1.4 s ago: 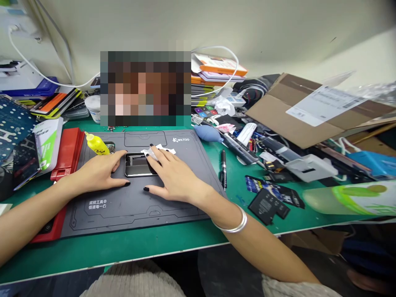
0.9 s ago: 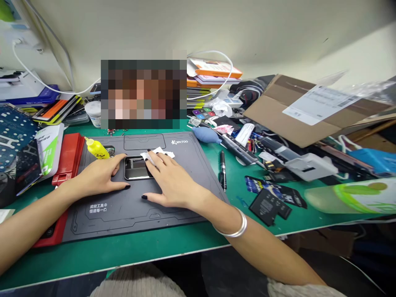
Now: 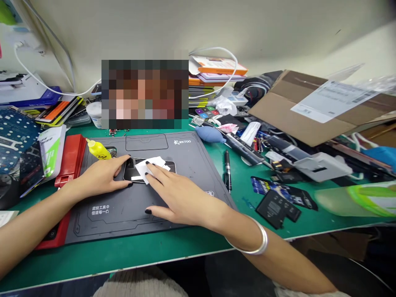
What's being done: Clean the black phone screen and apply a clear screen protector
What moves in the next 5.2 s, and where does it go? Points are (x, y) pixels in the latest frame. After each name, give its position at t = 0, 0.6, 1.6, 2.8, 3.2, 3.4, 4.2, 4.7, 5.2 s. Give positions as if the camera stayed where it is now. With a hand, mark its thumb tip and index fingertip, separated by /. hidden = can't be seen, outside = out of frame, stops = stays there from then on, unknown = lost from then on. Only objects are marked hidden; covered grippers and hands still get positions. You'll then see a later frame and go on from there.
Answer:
white cleaning wipe: (150, 167) (151, 166) (154, 162) (158, 161) (153, 161) (154, 161) (154, 161) (147, 167) (144, 169)
right hand: (147, 212)/(146, 178) (150, 205)/(146, 180) (144, 195)/(146, 166) (140, 204)/(144, 165) (139, 206)/(142, 167) (139, 203)/(141, 164) (138, 203)/(140, 164) (139, 215)/(136, 179) (143, 218)/(136, 184)

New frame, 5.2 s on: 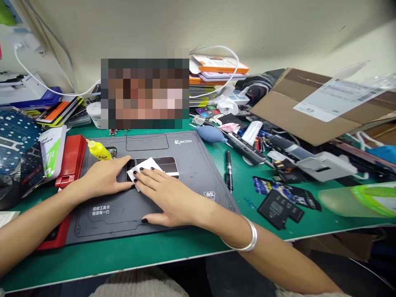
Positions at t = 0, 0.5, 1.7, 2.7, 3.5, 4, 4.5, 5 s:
white cleaning wipe: (144, 169) (161, 173) (159, 172) (133, 173) (146, 173) (135, 174) (148, 174) (148, 173)
left hand: (131, 182)/(130, 161) (131, 182)/(130, 161) (131, 182)/(131, 163) (123, 174)/(126, 166) (126, 173)/(127, 166) (126, 173)/(127, 165) (125, 174)/(127, 165) (128, 177)/(129, 170)
right hand: (144, 219)/(136, 184) (161, 177)/(159, 177) (161, 179)/(151, 166) (131, 183)/(129, 174) (146, 183)/(139, 168) (132, 183)/(130, 172) (150, 182)/(140, 167) (149, 182)/(138, 167)

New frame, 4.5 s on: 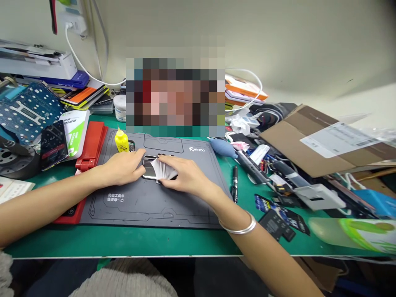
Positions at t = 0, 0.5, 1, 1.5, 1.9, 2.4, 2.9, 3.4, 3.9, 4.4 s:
white cleaning wipe: (162, 170) (162, 169) (152, 168) (162, 163) (159, 163) (166, 156) (171, 165) (178, 166) (179, 166) (174, 164)
left hand: (141, 166)/(142, 158) (143, 169)/(143, 163) (144, 168)/(145, 163) (143, 165)/(144, 159) (143, 165)/(146, 157) (148, 181)/(159, 169) (154, 189)/(168, 170) (180, 204)/(185, 173) (183, 202)/(187, 174) (184, 201)/(184, 170)
right hand: (163, 179)/(156, 162) (163, 178)/(154, 162) (151, 175)/(147, 166) (168, 158)/(164, 161) (168, 159)/(165, 165) (186, 147)/(187, 152) (193, 145)/(202, 153) (193, 146)/(200, 154) (191, 144)/(194, 154) (194, 147)/(195, 156)

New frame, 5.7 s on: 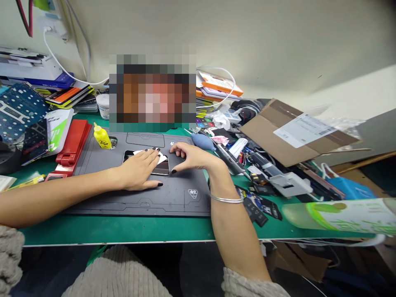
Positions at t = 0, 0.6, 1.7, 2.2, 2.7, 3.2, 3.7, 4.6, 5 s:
left hand: (160, 185)/(160, 159) (159, 185)/(160, 159) (161, 189)/(166, 165) (160, 189)/(164, 164) (160, 191)/(165, 164) (160, 187)/(164, 162) (160, 187)/(163, 161) (159, 187)/(160, 160) (162, 187)/(164, 161)
right hand: (172, 172)/(171, 155) (168, 176)/(166, 158) (166, 145)/(172, 153) (168, 145)/(171, 153) stops

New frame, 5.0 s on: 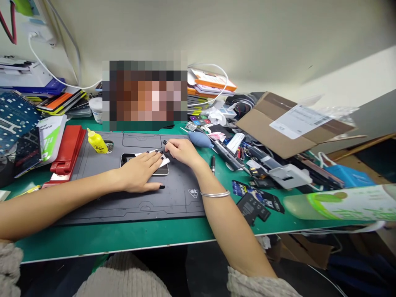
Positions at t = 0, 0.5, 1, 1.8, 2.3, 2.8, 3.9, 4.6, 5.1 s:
white cleaning wipe: (154, 159) (155, 160) (159, 167) (160, 167) (160, 166) (159, 166) (159, 165) stops
left hand: (161, 190)/(162, 162) (161, 188)/(165, 162) (163, 200)/(171, 174) (162, 198)/(169, 173) (163, 201)/(169, 174) (166, 196)/(170, 170) (164, 194)/(168, 168) (164, 193)/(168, 169) (162, 193)/(165, 165)

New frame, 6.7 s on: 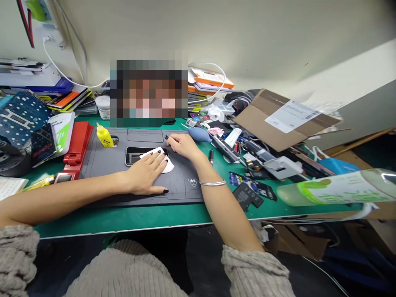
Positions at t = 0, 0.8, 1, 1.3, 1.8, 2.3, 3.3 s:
white cleaning wipe: (158, 160) (155, 157) (156, 158) (153, 156) (150, 156) (143, 154) (154, 158)
left hand: (166, 188)/(165, 160) (162, 184)/(163, 160) (162, 181)/(162, 158) (161, 184)/(159, 157) (160, 181)/(156, 154) (158, 177)/(149, 151) (160, 189)/(159, 159)

